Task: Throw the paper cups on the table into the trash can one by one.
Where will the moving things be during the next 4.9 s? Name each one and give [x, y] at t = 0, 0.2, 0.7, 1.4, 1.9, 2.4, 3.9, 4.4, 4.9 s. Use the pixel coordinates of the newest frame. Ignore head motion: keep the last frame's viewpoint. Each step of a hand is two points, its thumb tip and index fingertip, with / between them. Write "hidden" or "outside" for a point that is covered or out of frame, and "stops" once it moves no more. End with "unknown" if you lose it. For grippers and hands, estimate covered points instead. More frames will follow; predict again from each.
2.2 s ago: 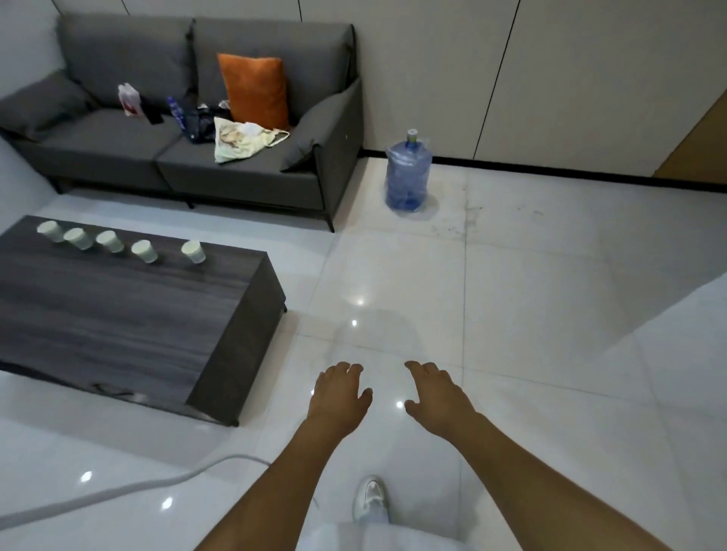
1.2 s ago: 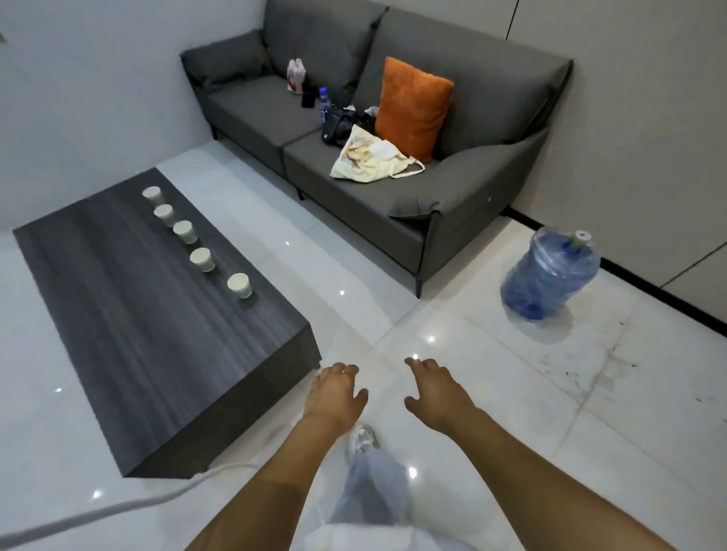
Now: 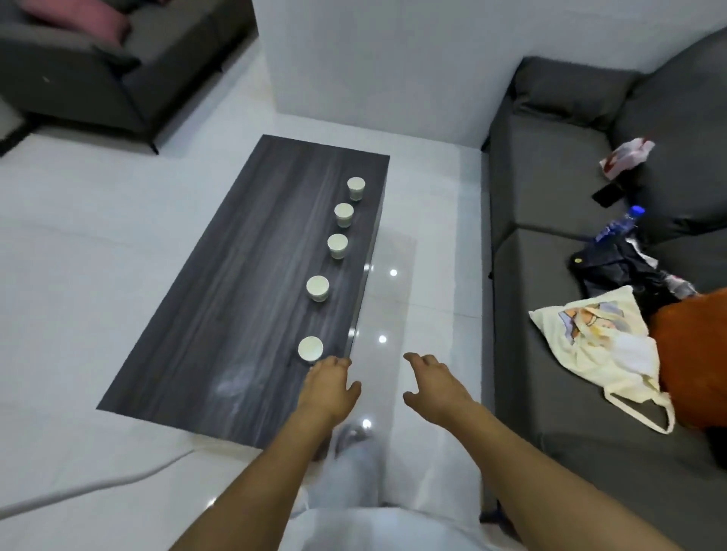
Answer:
white paper cup: [310, 350] [310, 350] [310, 350] [310, 350] [315, 348] [305, 327] outside outside outside
white paper cup: [318, 289] [318, 289] [318, 289] [318, 289] [324, 296] [312, 292] outside outside outside
left hand: [358, 377]/[347, 362] [338, 339]/[329, 337] [313, 307]/[302, 307] [311, 321]/[292, 326] [323, 342]/[303, 341] [310, 320]/[290, 320] outside outside outside
right hand: [407, 388]/[407, 349] [377, 341]/[373, 308] [346, 289]/[338, 269] [326, 276]/[309, 268] [327, 301]/[310, 294] [318, 294]/[298, 290] outside outside outside

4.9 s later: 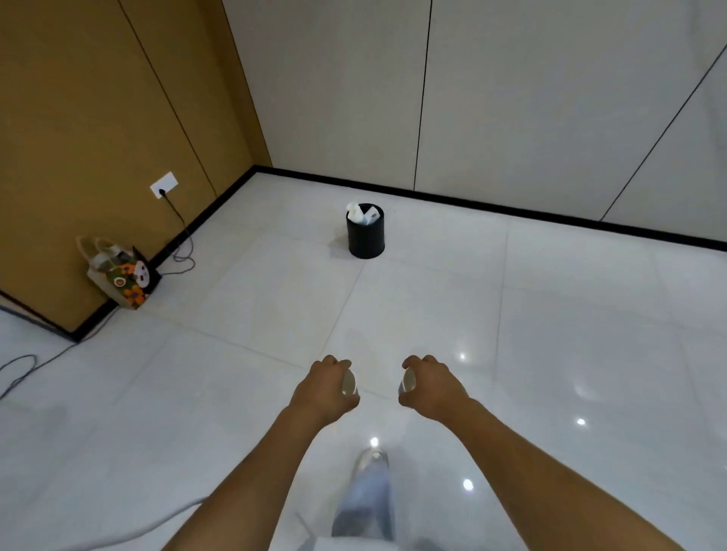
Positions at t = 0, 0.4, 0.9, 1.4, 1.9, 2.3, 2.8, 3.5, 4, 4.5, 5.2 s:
white paper cup: [349, 383] [359, 249] [378, 168] [349, 140] [330, 135] [336, 150] [341, 182] [359, 218] stops
white paper cup: [408, 382] [397, 237] [410, 149] [372, 115] [346, 98] [341, 105] [340, 148] [349, 196] [355, 192] stops
left hand: [358, 391]/[349, 358] [364, 251]/[359, 238] [384, 164]/[377, 158] [353, 133]/[346, 134] [335, 126]/[325, 130] [340, 137]/[328, 146] [341, 171]/[331, 178] [358, 209]/[347, 216] [354, 203]/[343, 210] [340, 162]/[330, 168] [352, 124]/[342, 134]
right hand: [401, 395]/[405, 363] [393, 257]/[399, 241] [406, 168]/[411, 162] [374, 134]/[374, 131] [349, 119]/[347, 117] [346, 125]/[339, 126] [347, 165]/[339, 167] [358, 208]/[347, 212] [358, 205]/[343, 207] [341, 159]/[327, 160] [347, 120]/[329, 121]

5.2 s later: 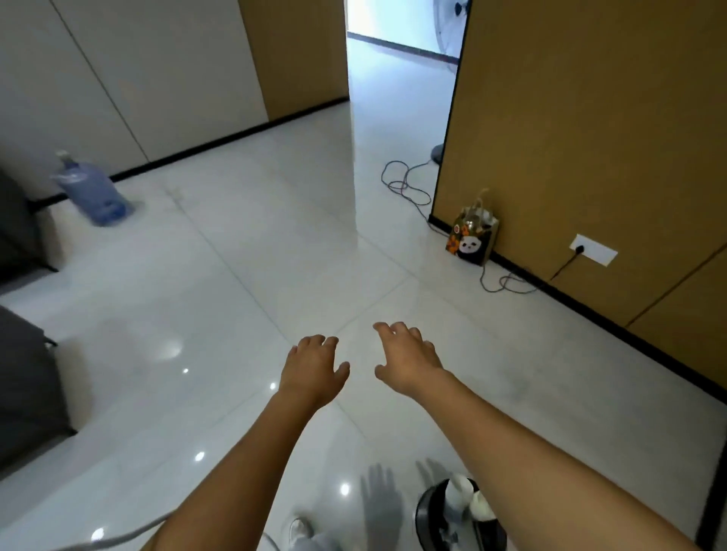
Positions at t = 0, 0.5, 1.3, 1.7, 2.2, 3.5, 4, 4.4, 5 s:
left hand: [348, 358]/[334, 334] [122, 308]/[111, 291] [53, 213]/[40, 212] outside outside outside outside outside outside
right hand: [379, 363]/[378, 322] [172, 321]/[170, 289] [92, 210]/[85, 198] [15, 192]/[8, 183] outside outside outside outside outside

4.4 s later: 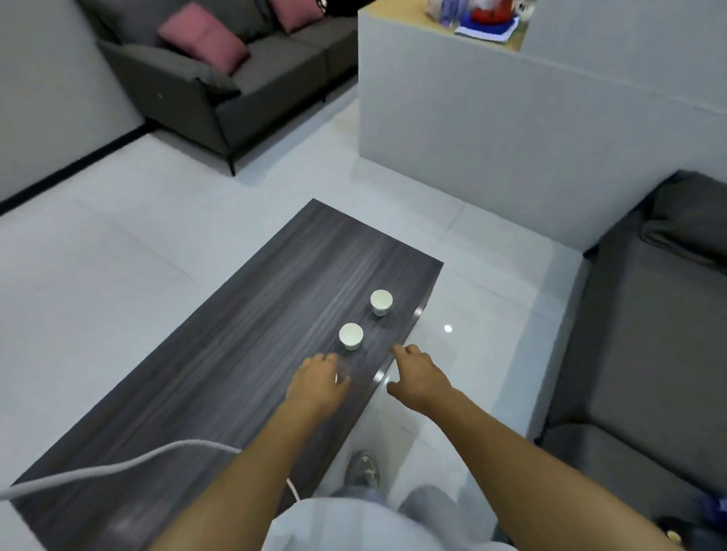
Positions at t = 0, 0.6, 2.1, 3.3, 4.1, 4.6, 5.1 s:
white paper cup: [325, 377] [325, 377] [323, 370] outside outside outside outside
white paper cup: [351, 336] [351, 336] [337, 344] outside outside outside outside
left hand: [347, 374]/[334, 364] [334, 342]/[320, 344] [330, 374]/[311, 356] outside outside outside outside
right hand: [385, 380]/[390, 347] [374, 309]/[364, 292] [340, 351]/[322, 335] outside outside outside outside

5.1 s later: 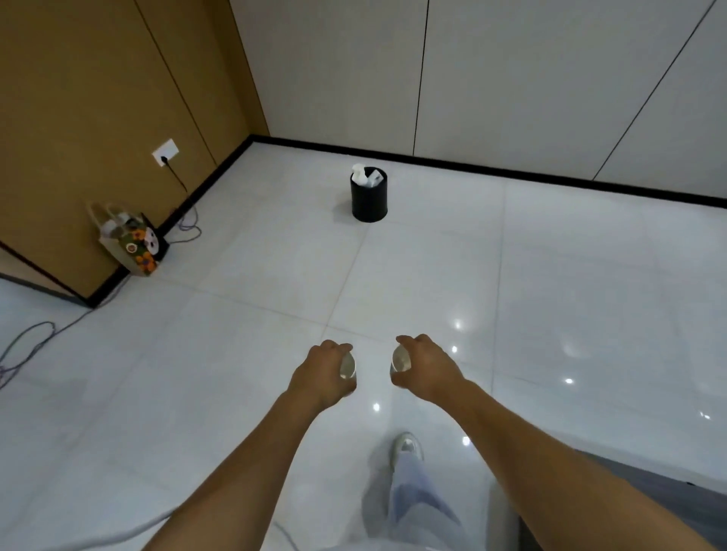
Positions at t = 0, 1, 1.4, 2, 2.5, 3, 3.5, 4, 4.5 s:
white paper cup: [348, 366] [338, 141] [355, 106] [341, 89] [334, 102] [348, 144] [357, 173] [357, 174] [351, 131]
white paper cup: [400, 361] [368, 137] [382, 99] [361, 82] [348, 94] [353, 137] [359, 170] [360, 172] [352, 127]
left hand: [352, 378]/[349, 341] [340, 137]/[338, 129] [359, 102]/[355, 99] [345, 86]/[338, 86] [339, 99]/[329, 102] [351, 142]/[341, 147] [359, 171]/[349, 176] [361, 170]/[349, 177] [352, 132]/[343, 140]
right hand: [391, 374]/[398, 336] [362, 140]/[368, 131] [378, 101]/[380, 96] [359, 83]/[359, 81] [347, 94]/[343, 93] [354, 136]/[348, 137] [361, 169]/[352, 170] [362, 171]/[352, 172] [352, 125]/[341, 128]

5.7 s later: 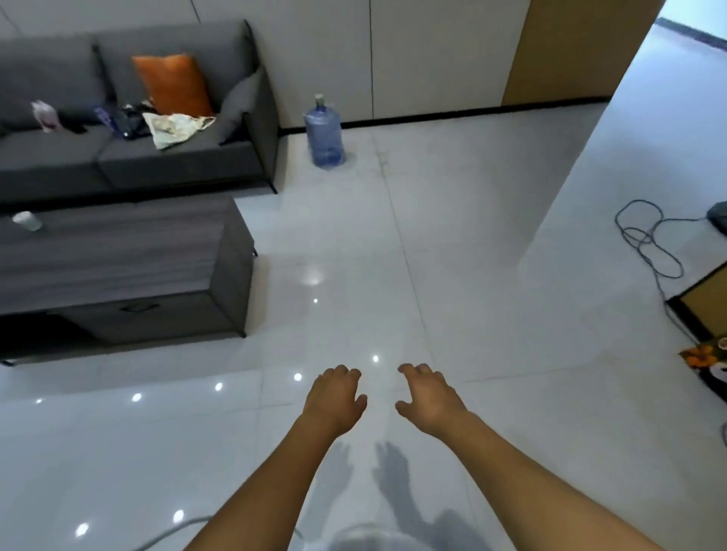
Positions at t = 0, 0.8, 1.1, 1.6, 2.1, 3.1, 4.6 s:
left hand: [366, 390]/[357, 370] [321, 188]/[313, 185] [286, 152]/[281, 152] [255, 109]/[249, 110] [221, 91]/[214, 94] [95, 95]/[86, 101] [2, 176]/[5, 188]
right hand: [396, 398]/[401, 364] [352, 191]/[352, 181] [310, 152]/[310, 145] [278, 108]/[275, 103] [240, 88]/[234, 85] [109, 91]/[98, 92] outside

